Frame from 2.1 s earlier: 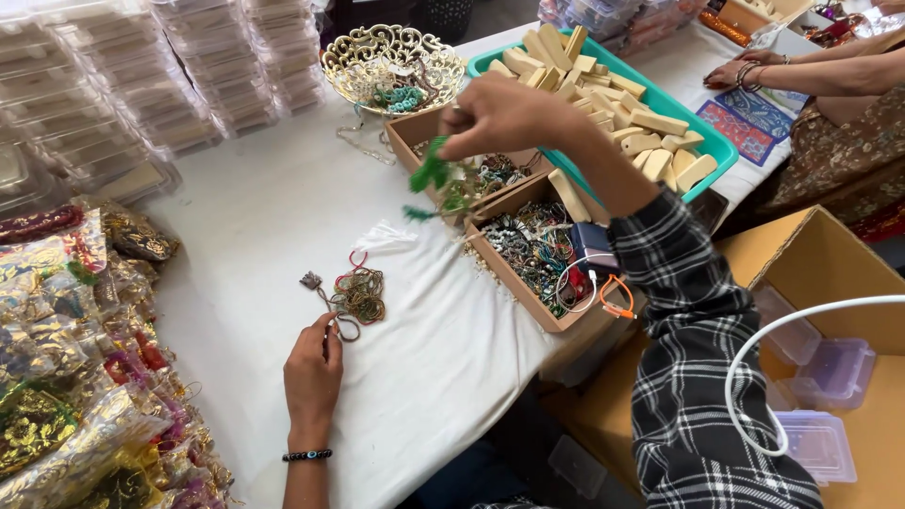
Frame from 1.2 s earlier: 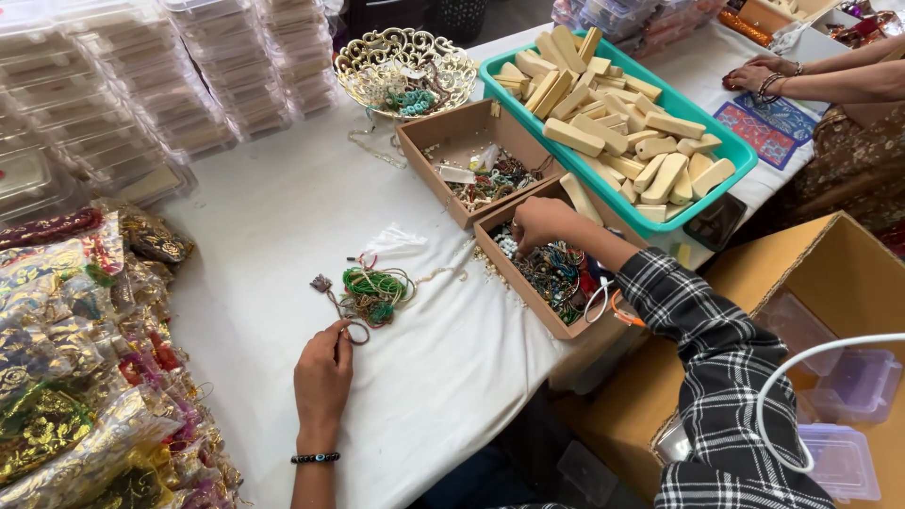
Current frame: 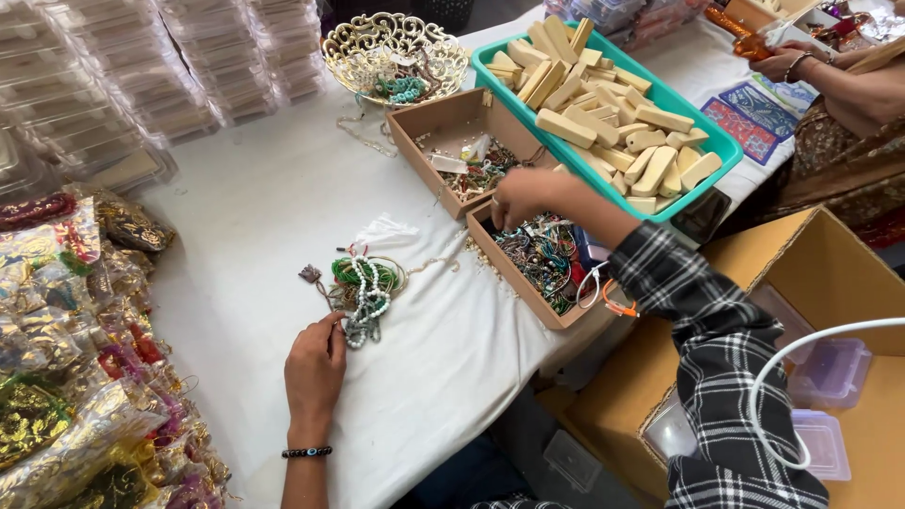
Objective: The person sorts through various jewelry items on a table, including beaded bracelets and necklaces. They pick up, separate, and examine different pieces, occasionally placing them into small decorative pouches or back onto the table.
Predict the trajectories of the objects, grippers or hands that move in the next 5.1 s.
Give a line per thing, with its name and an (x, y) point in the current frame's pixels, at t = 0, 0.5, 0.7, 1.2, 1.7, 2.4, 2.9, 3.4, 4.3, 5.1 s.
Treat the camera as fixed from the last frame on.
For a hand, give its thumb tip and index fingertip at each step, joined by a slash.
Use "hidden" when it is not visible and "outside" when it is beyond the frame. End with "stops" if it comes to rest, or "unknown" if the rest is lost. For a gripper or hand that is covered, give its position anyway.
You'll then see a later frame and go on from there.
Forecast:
dark thin necklace bunch: hidden (533, 241) (523, 227) (421, 224) (405, 315) stops
thin gold chain: hidden hidden hidden hidden (458, 291) (322, 311) (306, 344) (294, 350) (286, 374) (281, 361)
left hand: (339, 327)/(340, 315) (341, 326)/(343, 314) (342, 325)/(343, 315) (343, 326)/(344, 314) (342, 321)/(344, 309) (270, 332)/(321, 292) (243, 331)/(283, 295) (267, 332)/(288, 297) (245, 337)/(264, 296) (236, 344)/(249, 301)
right hand: (511, 229)/(497, 225) (550, 241)/(557, 226) (552, 205)/(555, 196) (458, 139)/(430, 115) (498, 295)/(501, 273) (335, 252)/(332, 266) (336, 300)/(292, 286) (326, 334)/(254, 300) (315, 331)/(264, 360) (277, 367)/(271, 357)

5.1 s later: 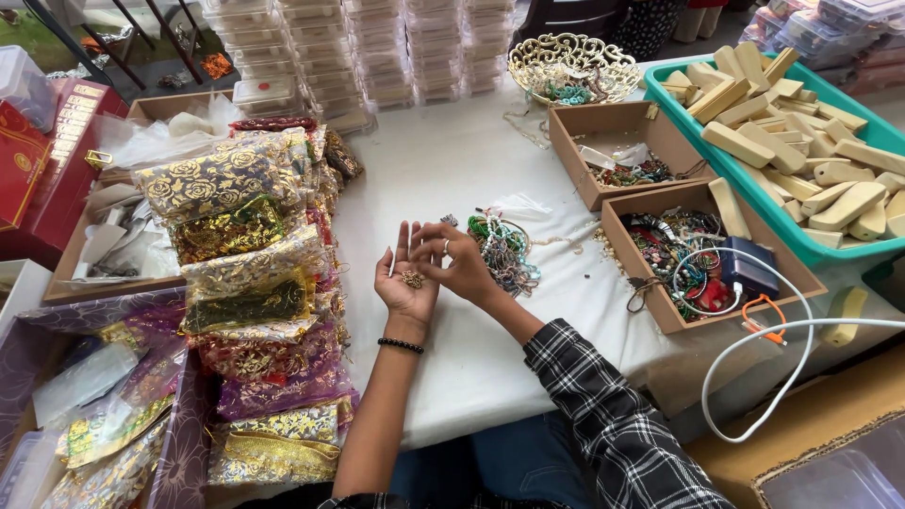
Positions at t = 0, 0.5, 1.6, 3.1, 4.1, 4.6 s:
green bead necklace: (482, 228) (482, 228) (482, 228) (480, 219) (452, 276) (444, 272)
thin gold chain: (413, 279) (401, 277) (429, 237) (356, 275) stops
left hand: (390, 250)/(407, 223) (374, 243)/(393, 221) (395, 242)/(376, 237) (427, 249)/(429, 240) (423, 234)/(427, 225) (431, 247)/(442, 236)
right hand: (417, 265)/(415, 257) (429, 245)/(406, 267) (456, 227)/(433, 221) (483, 200)/(484, 199) (460, 233)/(432, 233) (457, 231)/(450, 225)

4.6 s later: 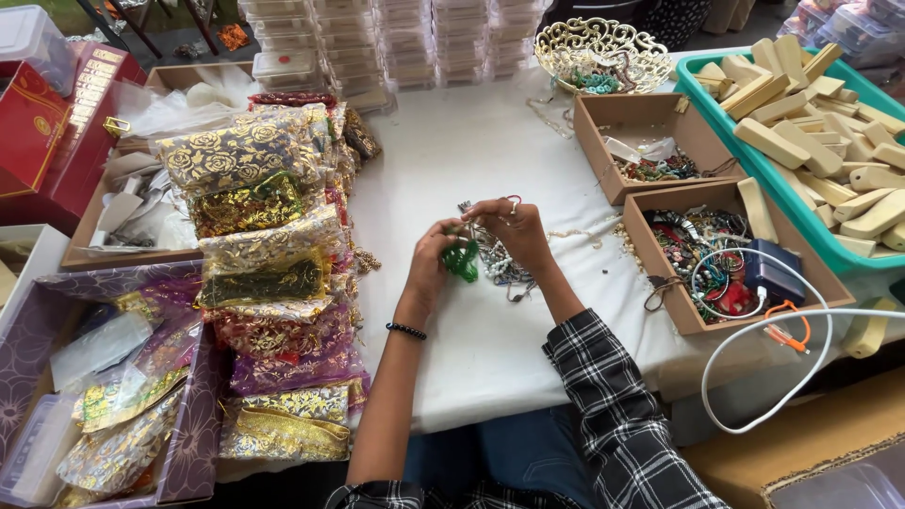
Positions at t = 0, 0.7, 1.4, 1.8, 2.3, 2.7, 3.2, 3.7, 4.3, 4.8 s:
green bead necklace: (460, 259) (468, 260) (460, 258) (412, 253) (425, 243) (547, 165) (469, 125) (381, 208) stops
cord necklace with square pendant: (465, 208) (465, 208) (465, 208) (465, 208) (465, 208) (465, 208) hidden hidden (477, 222) (562, 187)
left hand: (447, 233)/(459, 222) (456, 227)/(473, 225) (440, 226)/(449, 240) (364, 222)/(372, 221) (385, 216)/(392, 200) (426, 224)/(439, 213) (421, 229)/(431, 215) (436, 240)/(444, 230) (456, 229)/(448, 219) (525, 255)/(535, 258)
right hand: (475, 218)/(468, 211) (477, 223)/(463, 215) (490, 201)/(488, 202) (533, 177)/(525, 174) (425, 263)/(419, 235) (553, 176)/(538, 173) (446, 140)/(438, 142) (406, 186)/(409, 178) (479, 211)/(483, 204) (584, 158)/(574, 161)

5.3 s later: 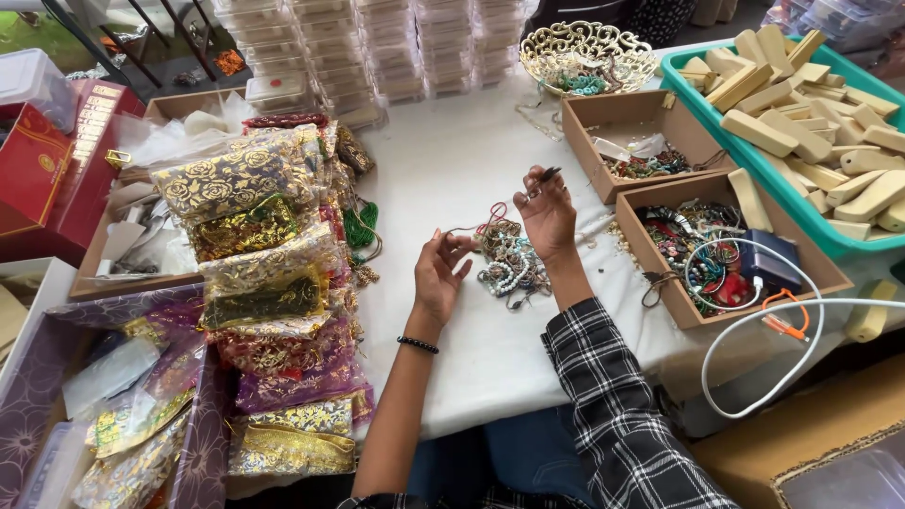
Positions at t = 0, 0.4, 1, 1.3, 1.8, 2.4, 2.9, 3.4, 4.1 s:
cord necklace with square pendant: (495, 215) (471, 247) (466, 255) (468, 278) (453, 216) (476, 262) (458, 214) (433, 229) (460, 251)
left hand: (436, 236)/(452, 243) (448, 244)/(450, 212) (460, 239)/(463, 225) (460, 238)/(474, 233) (404, 240)/(414, 224) (460, 247)/(480, 250) (400, 235)/(426, 212) (373, 241)/(401, 207) (427, 233)/(471, 240)
right hand: (552, 179)/(551, 174) (493, 216)/(492, 211) (475, 232)/(472, 227) (465, 256)/(456, 252) (514, 194)/(507, 204) (480, 227)/(471, 235) (479, 211)/(479, 210) (480, 206)/(476, 206) (477, 213)/(466, 202)

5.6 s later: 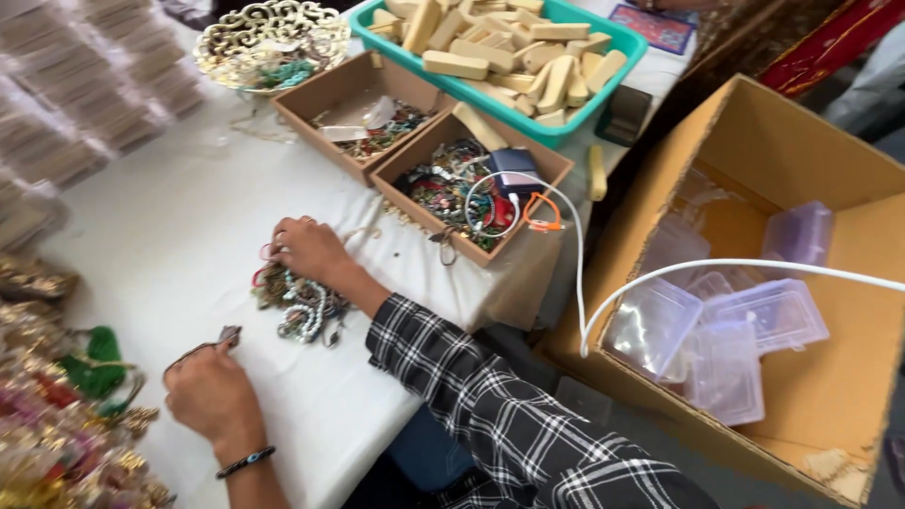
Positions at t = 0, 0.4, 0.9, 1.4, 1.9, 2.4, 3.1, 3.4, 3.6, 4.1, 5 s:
cord necklace with square pendant: (209, 346) (207, 348) (220, 339) (180, 361) stops
brown multi-strand necklace: (273, 284) (269, 279) (266, 272) (264, 274) (257, 278) (228, 297) (226, 309) (230, 311) (226, 312) stops
left hand: (219, 349)/(216, 361) (213, 346)/(211, 360) (213, 331)/(200, 341) (255, 293)/(254, 285) (217, 306)/(234, 308) (179, 312)/(196, 307) (162, 322)/(184, 308) (170, 317)/(179, 313) (195, 310)/(177, 312) (198, 310)/(177, 316) (201, 306)/(184, 311)
right hand: (274, 258)/(275, 254) (253, 249)/(255, 243) (244, 245)/(246, 239) (241, 243)/(235, 241) (239, 230)/(237, 232) (229, 245)/(231, 245) (224, 301)/(219, 290) (220, 281)/(220, 279) (217, 285)/(219, 282) (219, 279)/(221, 284) (220, 300)/(213, 283)

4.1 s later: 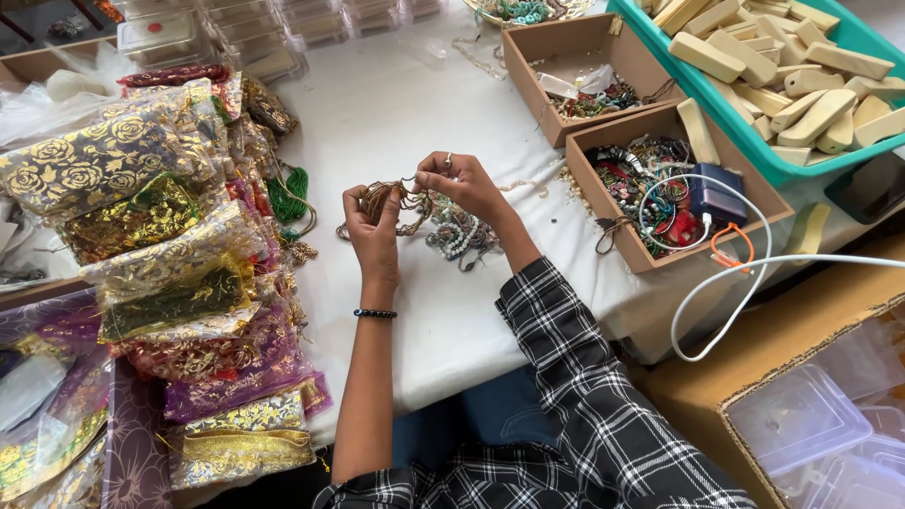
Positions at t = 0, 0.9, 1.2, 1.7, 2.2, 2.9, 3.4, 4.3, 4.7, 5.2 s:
brown multi-strand necklace: (394, 205) (393, 203) (390, 203) (392, 202) (394, 203) (400, 205) (410, 184) (385, 180) (390, 182) (391, 198)
left hand: (394, 193)/(376, 191) (397, 191)/(383, 189) (391, 188)/(380, 183) (395, 189)/(384, 186) (397, 190)/(391, 185) (398, 194)/(396, 187) (397, 196)/(391, 191) (346, 188)/(401, 175) (368, 190)/(400, 174) (375, 198)/(398, 184)
right hand: (420, 176)/(418, 180) (413, 193)/(414, 176) (411, 188)/(404, 165) (406, 190)/(404, 170) (410, 198)/(411, 188) (413, 185)/(413, 180) (434, 150)/(436, 148) (431, 150)/(432, 149) (414, 184)/(409, 175) (412, 180)/(410, 170)

